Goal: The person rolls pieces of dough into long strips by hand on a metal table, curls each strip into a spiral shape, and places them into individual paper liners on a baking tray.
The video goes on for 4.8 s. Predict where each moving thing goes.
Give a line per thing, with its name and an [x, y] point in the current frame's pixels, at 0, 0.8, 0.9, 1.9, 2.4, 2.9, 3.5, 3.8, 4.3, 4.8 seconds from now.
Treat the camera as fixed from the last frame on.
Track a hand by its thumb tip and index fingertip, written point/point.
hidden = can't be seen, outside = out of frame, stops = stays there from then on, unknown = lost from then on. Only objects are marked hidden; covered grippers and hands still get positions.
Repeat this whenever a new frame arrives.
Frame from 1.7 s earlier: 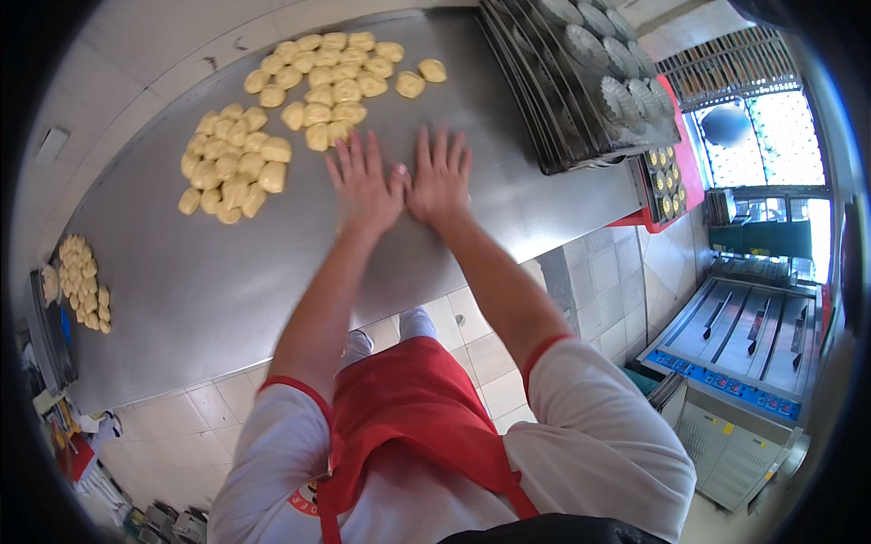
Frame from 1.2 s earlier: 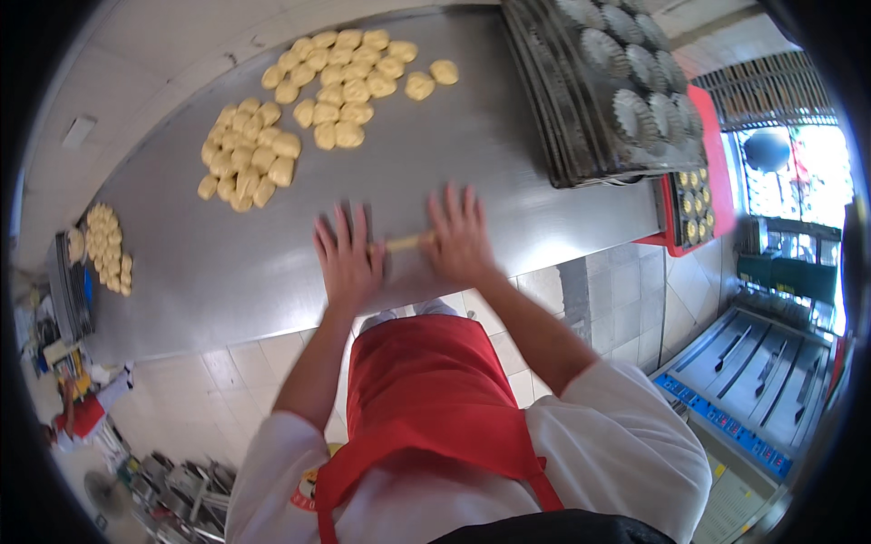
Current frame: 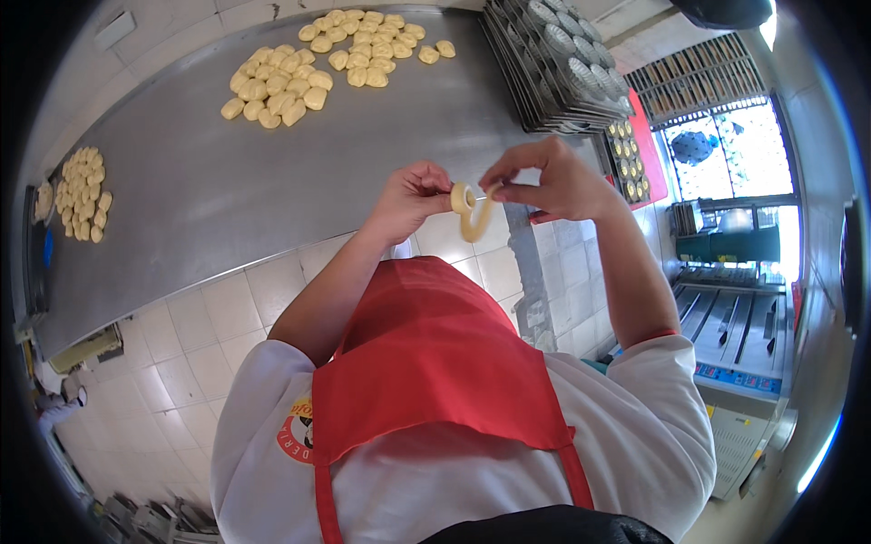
yellow dough piece: [470, 211] [592, 62] [587, 66] [581, 75] stops
yellow dough piece: [377, 79] [377, 79] [374, 72] [434, 175] [432, 104] [434, 137] [436, 180] [430, 139] [424, 134] [432, 181]
left hand: [452, 200]/[447, 187] [453, 79]/[449, 62] [415, 87]/[418, 69] [409, 173]/[403, 154] [368, 191]/[352, 170] [456, 158]/[442, 128] [428, 189]/[415, 155] [415, 143]/[410, 110] [396, 114]/[382, 87] [373, 199]/[373, 184]
right hand: [497, 180]/[488, 166] [593, 66]/[591, 61] [588, 67]/[584, 60] [430, 184]/[430, 165] [421, 77]/[456, 59] [430, 177]/[447, 144] [444, 191]/[451, 159] [430, 126]/[437, 99] [435, 110]/[449, 84] [487, 190]/[485, 182]

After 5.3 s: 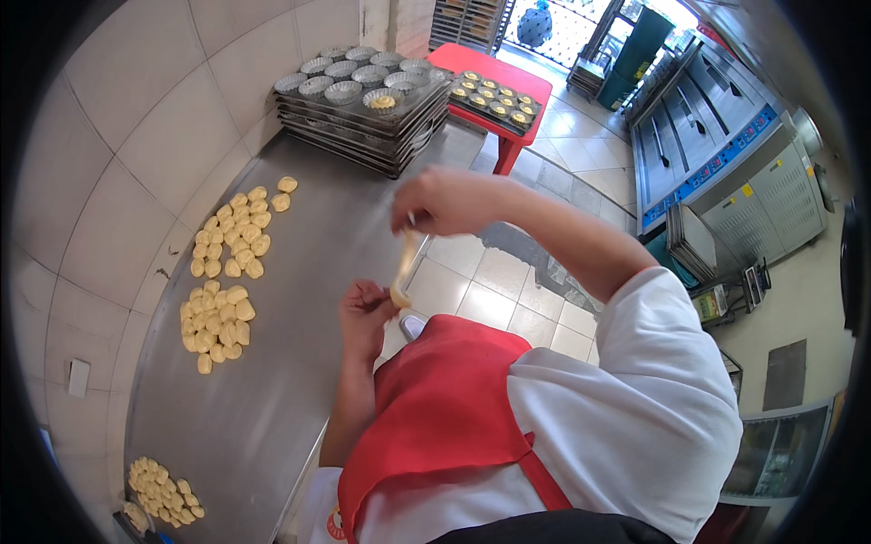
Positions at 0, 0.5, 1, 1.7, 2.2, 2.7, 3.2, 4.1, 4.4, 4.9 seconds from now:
yellow dough piece: [403, 272] [410, 253] [404, 176] [401, 89] [403, 78] stops
yellow dough piece: [287, 185] [287, 185] [287, 185] [281, 199] [340, 186] [341, 202] [342, 218] [370, 257] [381, 272] [349, 259]
left hand: [401, 299]/[386, 290] [406, 267]/[398, 241] [400, 174]/[396, 171] [286, 209]/[270, 197] [341, 198]/[330, 189] [350, 291]/[334, 277] [332, 304]/[315, 298] [363, 273]/[353, 251] [373, 309]/[360, 285] [345, 274]/[328, 248]
right hand: [402, 227]/[391, 225] [437, 212]/[423, 202] [421, 181]/[417, 170] [403, 86]/[395, 87] [376, 130]/[372, 117] [384, 284]/[372, 259] [326, 237]/[329, 201] [378, 272]/[361, 249] [382, 298]/[368, 282] [350, 267]/[336, 241]

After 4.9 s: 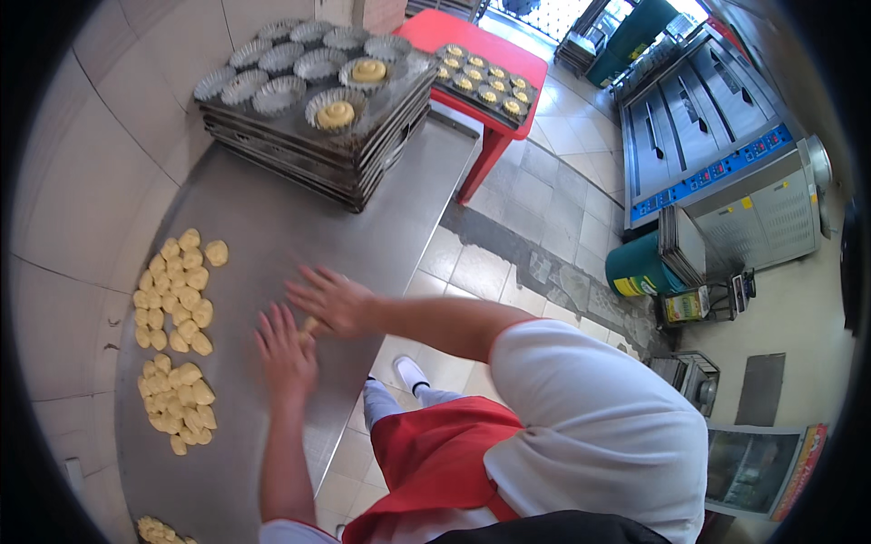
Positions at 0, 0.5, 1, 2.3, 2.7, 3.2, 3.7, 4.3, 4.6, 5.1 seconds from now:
yellow dough piece: [309, 325] [293, 319] [295, 336] [319, 353] [322, 350] [323, 348] [323, 347] [323, 347] [322, 342] [324, 351]
left hand: [306, 338]/[282, 307] [273, 302]/[241, 281] [277, 325]/[247, 305] [296, 389]/[271, 360] [297, 394]/[273, 363] [297, 393]/[274, 364] [297, 392]/[273, 363] [293, 392]/[281, 372] [298, 392]/[293, 386] [359, 378]/[341, 355]
right hand: [311, 333]/[291, 296] [279, 296]/[278, 247] [300, 323]/[290, 278] [352, 321]/[350, 296] [362, 314]/[355, 298] [362, 313]/[354, 297] [362, 312]/[352, 295] [358, 311]/[350, 298] [362, 306]/[358, 298] [287, 296]/[268, 277]

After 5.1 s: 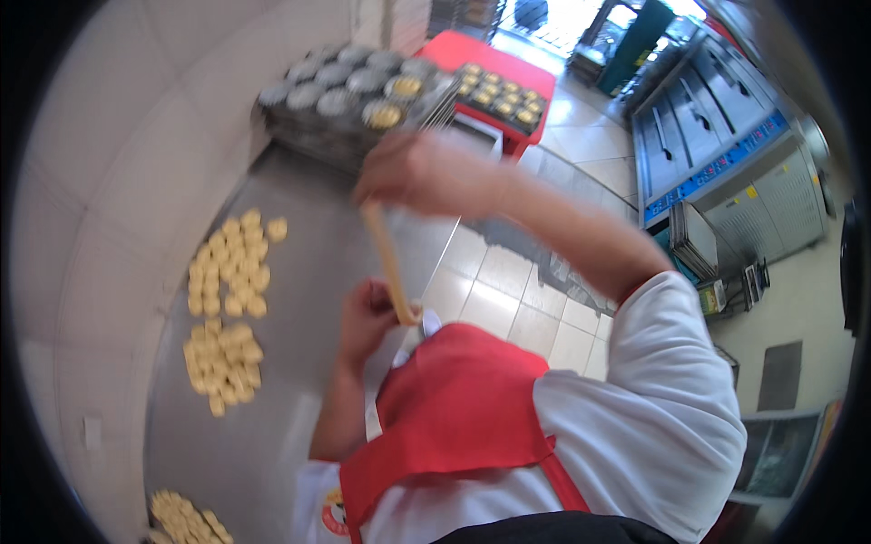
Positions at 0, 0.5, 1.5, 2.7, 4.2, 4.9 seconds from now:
yellow dough piece: [391, 265] [407, 282] [347, 87] hidden [341, 100] [341, 100]
yellow dough piece: [257, 250] [257, 250] [257, 251] hidden [342, 282] [391, 304]
left hand: [409, 307]/[396, 290] [423, 272]/[418, 258] [283, 268]/[268, 250] [355, 262]/[353, 264] [347, 320]/[327, 308] [394, 328]/[366, 317]
right hand: [381, 204]/[368, 194] [403, 251]/[397, 246] [342, 94]/[346, 86] [362, 267]/[349, 248] [332, 288]/[333, 249] [399, 330]/[377, 309]

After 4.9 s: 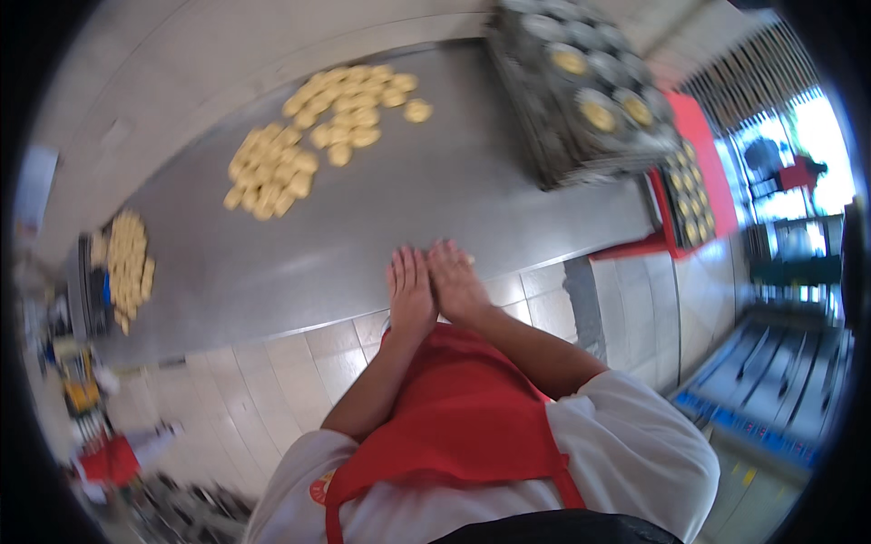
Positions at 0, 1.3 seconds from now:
yellow dough piece: [446, 261] [422, 253]
left hand: [429, 282]/[416, 251] [412, 277]/[394, 245]
right hand: [431, 287]/[431, 253] [437, 258]/[442, 219]

